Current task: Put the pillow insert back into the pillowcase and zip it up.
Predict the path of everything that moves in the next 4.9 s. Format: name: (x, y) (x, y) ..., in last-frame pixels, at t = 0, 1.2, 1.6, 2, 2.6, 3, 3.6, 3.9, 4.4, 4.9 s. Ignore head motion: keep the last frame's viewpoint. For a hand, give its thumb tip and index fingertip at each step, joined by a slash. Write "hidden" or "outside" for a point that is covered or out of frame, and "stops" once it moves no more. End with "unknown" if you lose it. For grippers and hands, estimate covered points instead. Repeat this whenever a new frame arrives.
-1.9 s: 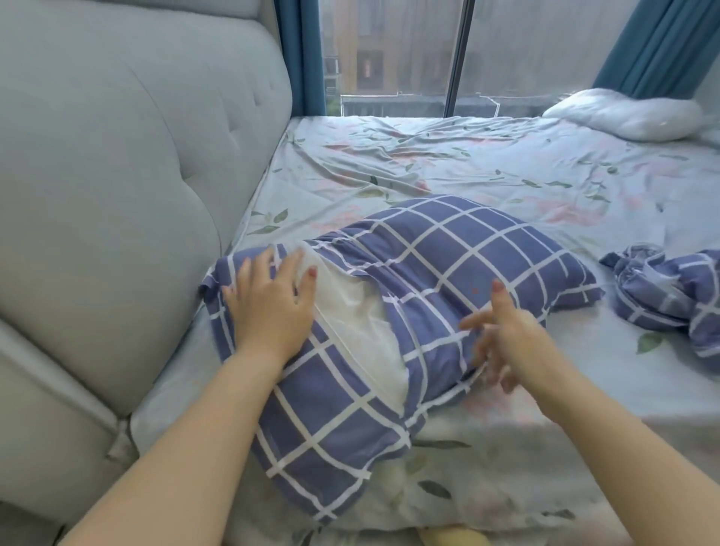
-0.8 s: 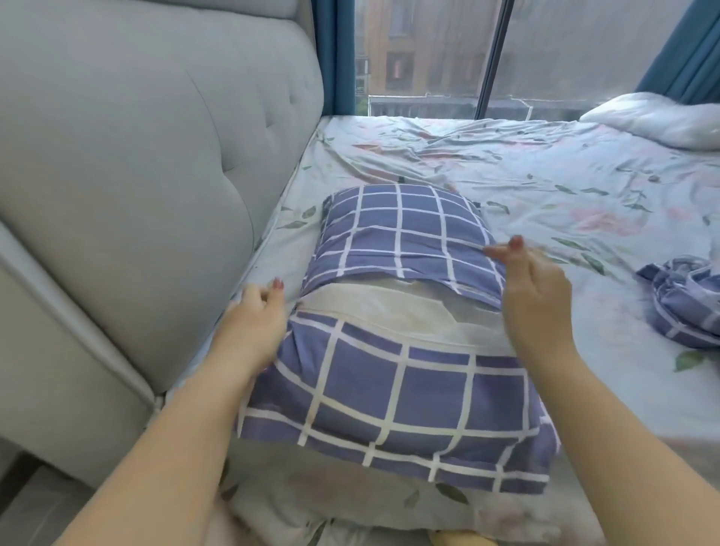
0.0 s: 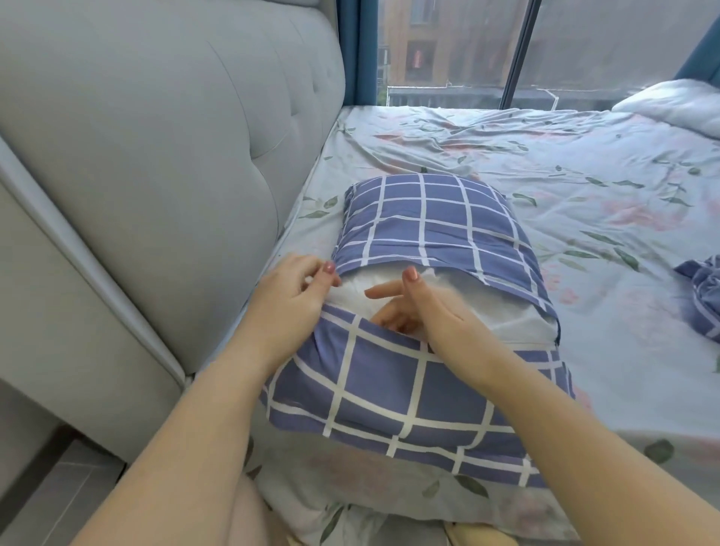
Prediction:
pillow in purple checked pillowcase: (423, 298) (425, 293) (429, 293) (437, 288) (432, 288) (431, 291) (433, 289) (431, 287) (431, 286) (433, 278)
left hand: (325, 260)/(337, 288) (346, 233)/(357, 304) (401, 297)/(352, 317) (425, 271)/(402, 322) (393, 260)/(384, 289) (417, 260)/(395, 311) (406, 251)/(423, 226) (403, 239)/(416, 255) (420, 255)/(423, 261) (437, 265)/(439, 279)
right hand: (406, 264)/(364, 295) (376, 250)/(330, 327) (457, 321)/(503, 355) (503, 264)/(527, 297) (462, 289)/(473, 305) (460, 288)/(463, 305) (462, 284)/(479, 305) (465, 269)/(478, 293) (454, 272)/(466, 290) (474, 236)/(466, 254)

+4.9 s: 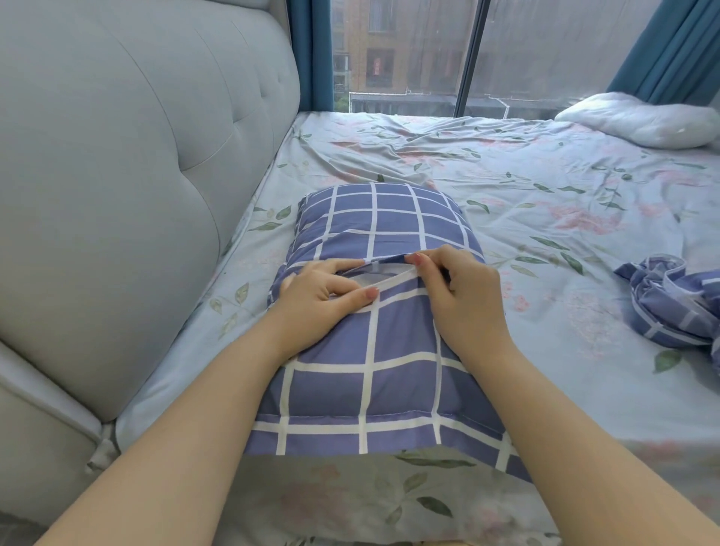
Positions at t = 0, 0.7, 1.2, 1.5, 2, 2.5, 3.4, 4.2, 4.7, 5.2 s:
pillow in purple checked pillowcase: (380, 298) (381, 297) (384, 312) (389, 312) (392, 325) (396, 328) (395, 328) (403, 322) (391, 327) (389, 323)
left hand: (382, 286)/(387, 299) (383, 285)/(379, 286) (393, 317)/(379, 312) (402, 299)/(384, 294) (393, 323)/(378, 317) (378, 322)/(377, 316) (381, 324)/(392, 319) (357, 321)/(363, 325) (524, 328)/(539, 301) (522, 334)/(477, 343)
right hand: (420, 253)/(414, 271) (419, 261)/(425, 293) (409, 294)/(411, 311) (430, 267)/(426, 292) (423, 312)/(433, 328) (475, 336)/(475, 338) (532, 369)/(528, 373) (532, 324)/(542, 347) (518, 304)/(523, 335) (520, 316)/(528, 344)

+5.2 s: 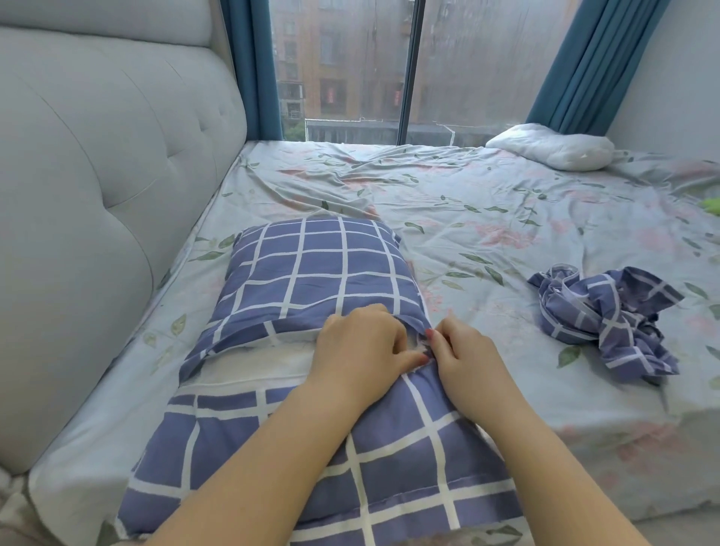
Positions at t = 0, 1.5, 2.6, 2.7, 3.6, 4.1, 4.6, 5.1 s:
left hand: (430, 343)/(392, 355) (400, 324)/(402, 331) (393, 323)/(384, 331) (389, 322)/(381, 328) (387, 329)/(375, 338) (373, 326)/(365, 338) (364, 332)/(355, 347) (351, 330)/(341, 347)
right hand: (431, 328)/(439, 352) (408, 335)/(414, 348) (406, 344)/(403, 348) (406, 342)/(405, 347) (408, 343)/(404, 345) (396, 338)/(398, 343) (374, 350)/(372, 346) (368, 358)/(359, 338)

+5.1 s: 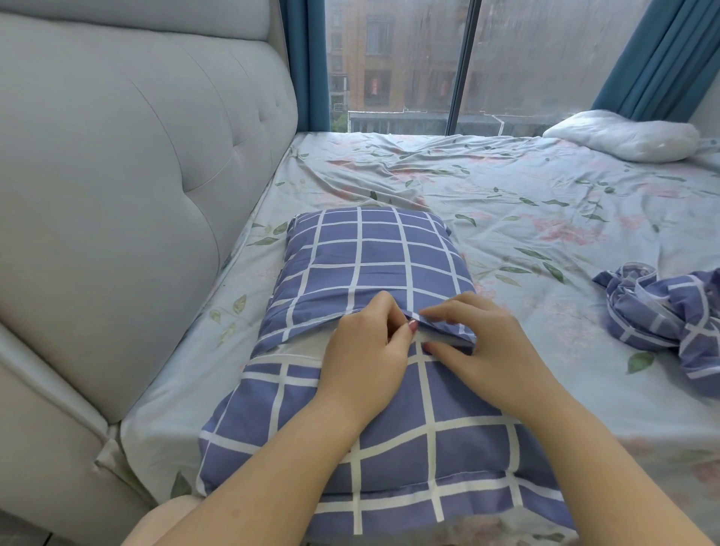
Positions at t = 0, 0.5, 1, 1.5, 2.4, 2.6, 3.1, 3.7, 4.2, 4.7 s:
left hand: (412, 316)/(402, 331) (399, 314)/(389, 331) (389, 318)/(379, 333) (371, 313)/(359, 330) (335, 306)/(324, 325) (331, 313)/(322, 332) (294, 307)/(284, 327) (275, 316)/(264, 335) (279, 322)/(264, 340) (274, 338)/(269, 354)
right hand: (427, 344)/(419, 324) (440, 333)/(440, 333) (406, 331)/(407, 333) (375, 336)/(373, 323) (379, 329)/(370, 320) (338, 337)/(337, 324) (341, 329)/(344, 322) (316, 320)/(320, 323) (305, 325)/(308, 330) (310, 317)/(326, 336)

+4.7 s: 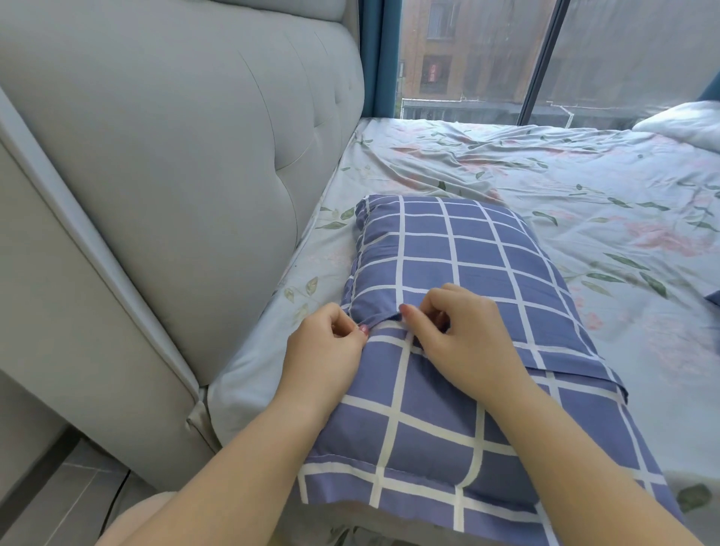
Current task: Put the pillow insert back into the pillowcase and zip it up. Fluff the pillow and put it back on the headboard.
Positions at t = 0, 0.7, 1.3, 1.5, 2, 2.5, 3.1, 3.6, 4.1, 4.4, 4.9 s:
pillow in purple checked pillowcase: (466, 335) (468, 334) (464, 334) (464, 335) (465, 337) (468, 339) (466, 341) (458, 345) (456, 342) (447, 323) (452, 329)
left hand: (360, 324)/(356, 340) (372, 322)/(356, 341) (365, 328)/(364, 342) (365, 330)/(368, 341) (345, 315)/(344, 331) (385, 329)/(376, 354) (407, 325)/(411, 289) (444, 339)/(439, 297) (436, 324)/(415, 288) (425, 309)/(406, 278) (432, 316)/(414, 277)
right hand: (403, 307)/(418, 329) (394, 299)/(401, 318) (364, 319)/(379, 330) (372, 317)/(378, 327) (381, 325)/(375, 326) (419, 338)/(425, 335) (513, 315)/(501, 287) (497, 354)/(506, 313) (476, 331)/(481, 293) (466, 317)/(466, 284) (470, 326)/(469, 289)

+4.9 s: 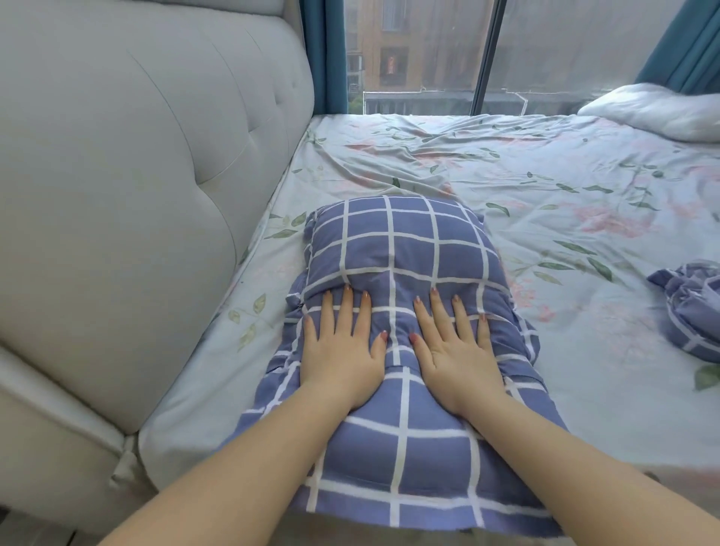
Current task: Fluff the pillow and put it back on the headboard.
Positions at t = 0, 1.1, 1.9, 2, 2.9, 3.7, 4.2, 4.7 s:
pillow in purple checked pillowcase: (403, 338) (404, 323) (406, 332) (407, 323) (404, 351) (406, 327) stops
left hand: (382, 326)/(362, 286) (378, 315)/(355, 278) (373, 330)/(347, 296) (374, 321)/(348, 289) (369, 354)/(345, 317) (371, 322)/(348, 289) (371, 321)/(348, 287) (370, 324)/(353, 291)
right hand: (419, 334)/(419, 293) (406, 332)/(419, 295) (410, 347)/(418, 311) (408, 339)/(416, 305) (414, 371)/(424, 328) (409, 340)/(413, 309) stops

